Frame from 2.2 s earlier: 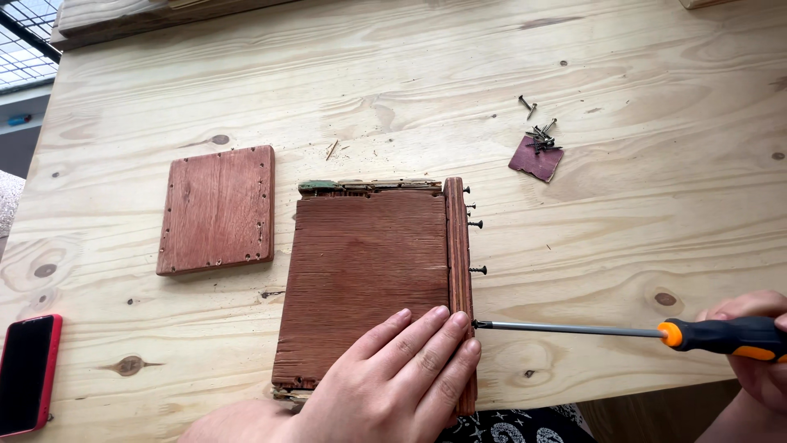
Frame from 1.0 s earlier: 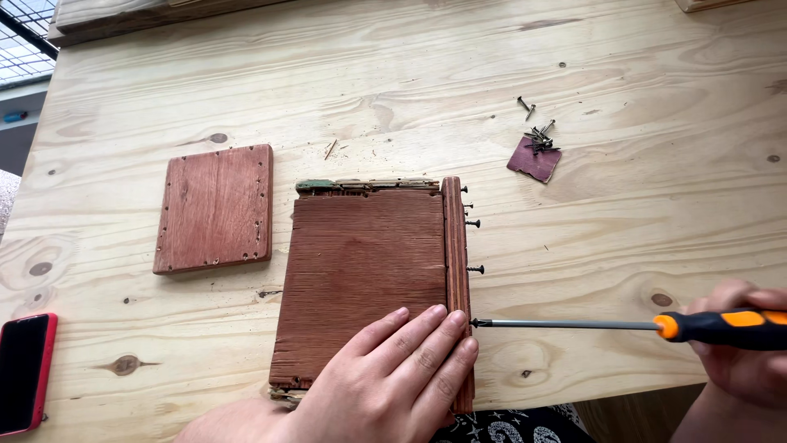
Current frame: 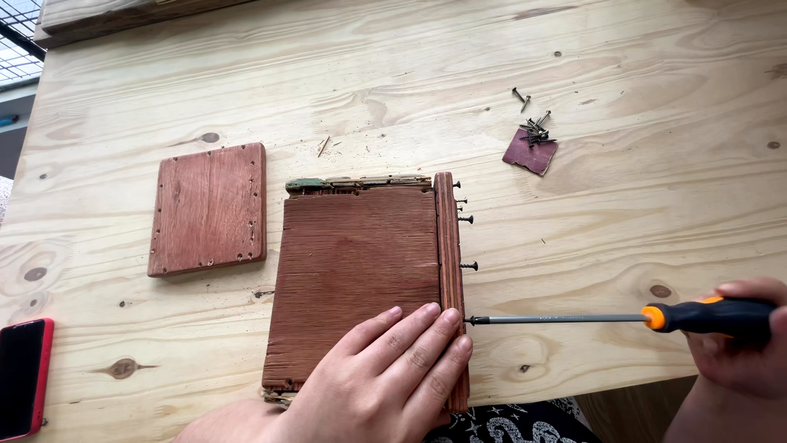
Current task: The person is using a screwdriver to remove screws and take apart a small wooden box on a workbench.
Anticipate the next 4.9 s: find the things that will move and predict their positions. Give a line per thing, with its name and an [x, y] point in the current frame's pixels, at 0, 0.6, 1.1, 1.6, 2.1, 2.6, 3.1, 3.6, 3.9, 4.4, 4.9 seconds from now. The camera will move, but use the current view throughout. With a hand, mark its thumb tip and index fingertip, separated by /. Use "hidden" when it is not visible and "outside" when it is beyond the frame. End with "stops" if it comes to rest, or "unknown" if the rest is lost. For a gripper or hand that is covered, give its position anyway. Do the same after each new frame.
black and orange screwdriver: [653, 317] [661, 312] [663, 313] [661, 308] [663, 315] [667, 356] [627, 396] [639, 403] [631, 395] [625, 389] [637, 384]
reddish wooden box: [363, 287] [363, 287] [361, 286] [361, 287] [362, 288] [372, 281] [396, 267] [399, 266] [396, 267] [380, 271] [371, 277]
dark metal screw: hidden hidden hidden hidden hidden hidden [442, 396] [444, 400] [443, 401] [446, 406] [456, 404]
left hand: [445, 382]/[467, 343] [442, 381]/[467, 344] [441, 380]/[464, 345] [455, 373]/[462, 348] [448, 387]/[466, 345] [455, 384]/[470, 343] [469, 373]/[476, 334] [476, 374]/[473, 338] [474, 356]/[474, 338] [471, 367]/[470, 343] [465, 369]/[471, 343]
right hand: [785, 313]/[724, 296] [775, 317]/[745, 263] [769, 319]/[739, 272] [657, 300]/[724, 274] [777, 315]/[733, 284] [774, 348]/[734, 332] [742, 387]/[697, 372] [707, 424]/[721, 378] [752, 394]/[716, 362] [727, 361]/[660, 336] [734, 391]/[720, 330]

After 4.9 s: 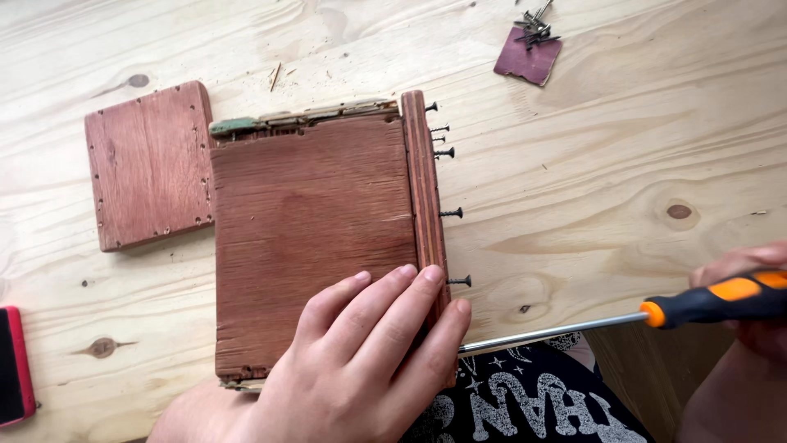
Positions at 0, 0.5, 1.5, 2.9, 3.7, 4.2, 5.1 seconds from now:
black and orange screwdriver: [652, 314] [654, 301] hidden [654, 305] [659, 289] [668, 239] [562, 185]
reddish wooden box: [327, 240] [329, 248] [316, 261] [319, 251] [322, 258] [317, 248] [318, 260]
dark metal screw: [459, 351] [463, 353] hidden [456, 355] [463, 364] [459, 357] [460, 370]
left hand: [454, 342]/[461, 307] [468, 425]/[462, 306] outside/[455, 311] [472, 396]/[458, 291] [473, 388]/[463, 294] [476, 392]/[460, 289] [474, 361]/[466, 288]
right hand: [765, 315]/[756, 250] [778, 268]/[739, 239] unknown

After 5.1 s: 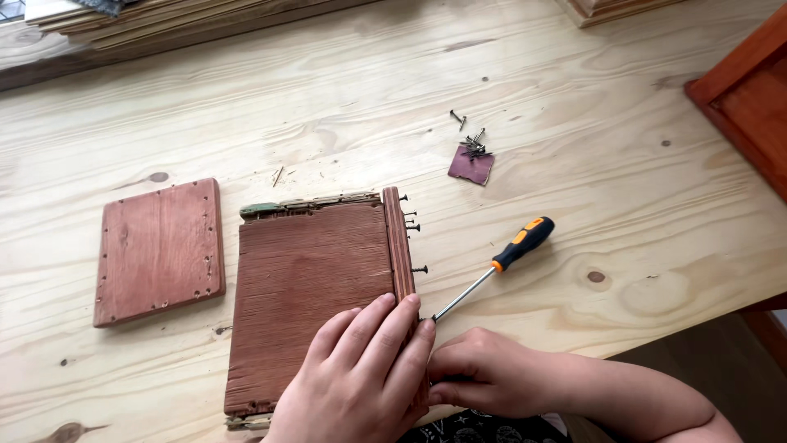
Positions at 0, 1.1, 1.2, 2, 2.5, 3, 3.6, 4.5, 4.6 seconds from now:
black screw: [432, 319] [432, 319] [432, 319] [432, 319] [427, 313] [427, 312] [509, 131] stops
dark metal screw: [428, 386] [474, 184] [477, 172] hidden hidden hidden hidden hidden hidden
black screw: [421, 268] [421, 268] [421, 268] [477, 159] [484, 165] stops
left hand: [438, 381]/[430, 326] [420, 357]/[431, 324] [417, 350]/[431, 324] [420, 350]/[433, 323] [423, 350]/[429, 322] [427, 355]/[427, 333] [425, 352]/[427, 333] [430, 342]/[429, 334] [431, 343]/[429, 335]
right hand: [426, 398]/[427, 401] [460, 195]/[478, 188] [442, 226]/[453, 240] [465, 159]/[483, 157] [430, 319]/[450, 325] [439, 322]/[453, 313] [439, 200]/[448, 176] [426, 235]/[428, 249] [424, 237]/[428, 232]

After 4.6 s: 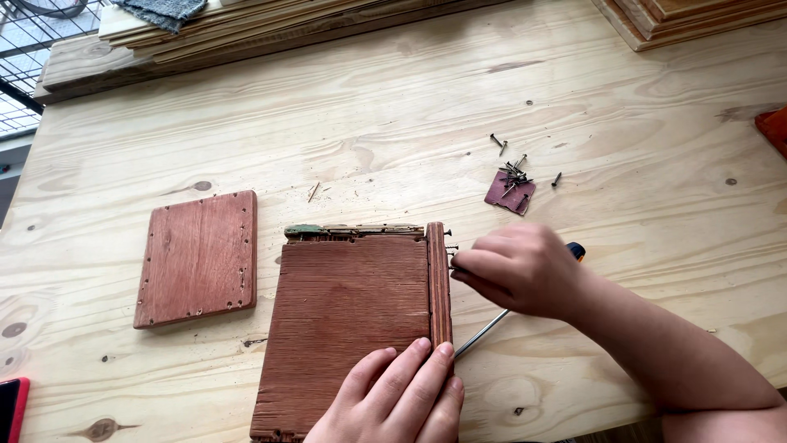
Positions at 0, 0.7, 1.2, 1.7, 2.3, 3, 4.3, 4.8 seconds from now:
black screw: [453, 267] [458, 269] [462, 269] [463, 274] [509, 206] hidden hidden hidden
black screw: [448, 233] [448, 233] [448, 233] [448, 233] [448, 233] [458, 234] [454, 240] [456, 250]
left hand: [459, 394]/[457, 386] [458, 393]/[460, 385] [457, 392]/[461, 385] [456, 392]/[461, 385] [456, 391]/[460, 384] [451, 382]/[459, 380] stops
right hand: [457, 275]/[461, 270] [468, 269]/[465, 281] [467, 275]/[471, 269] [470, 280]/[484, 280] [498, 234]/[522, 244] [452, 233]/[455, 248] [448, 246]/[459, 261] [457, 255]/[478, 256]

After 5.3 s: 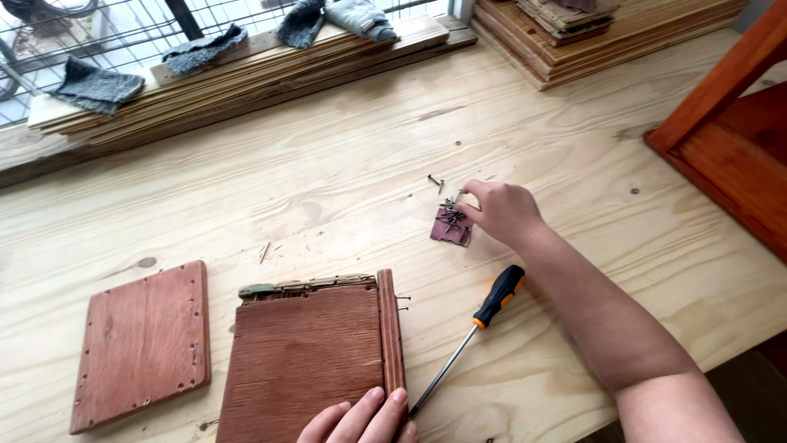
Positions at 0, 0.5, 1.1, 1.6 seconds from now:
thin metal screw: [405, 298] [396, 299] [459, 222] hidden
left hand: [407, 420]/[406, 404] [405, 426]/[414, 424] [407, 424]/[419, 419] [407, 427]/[412, 415]
right hand: [458, 208]/[466, 197] [400, 296]/[410, 307] [458, 233]/[471, 231] [409, 305]/[413, 303]

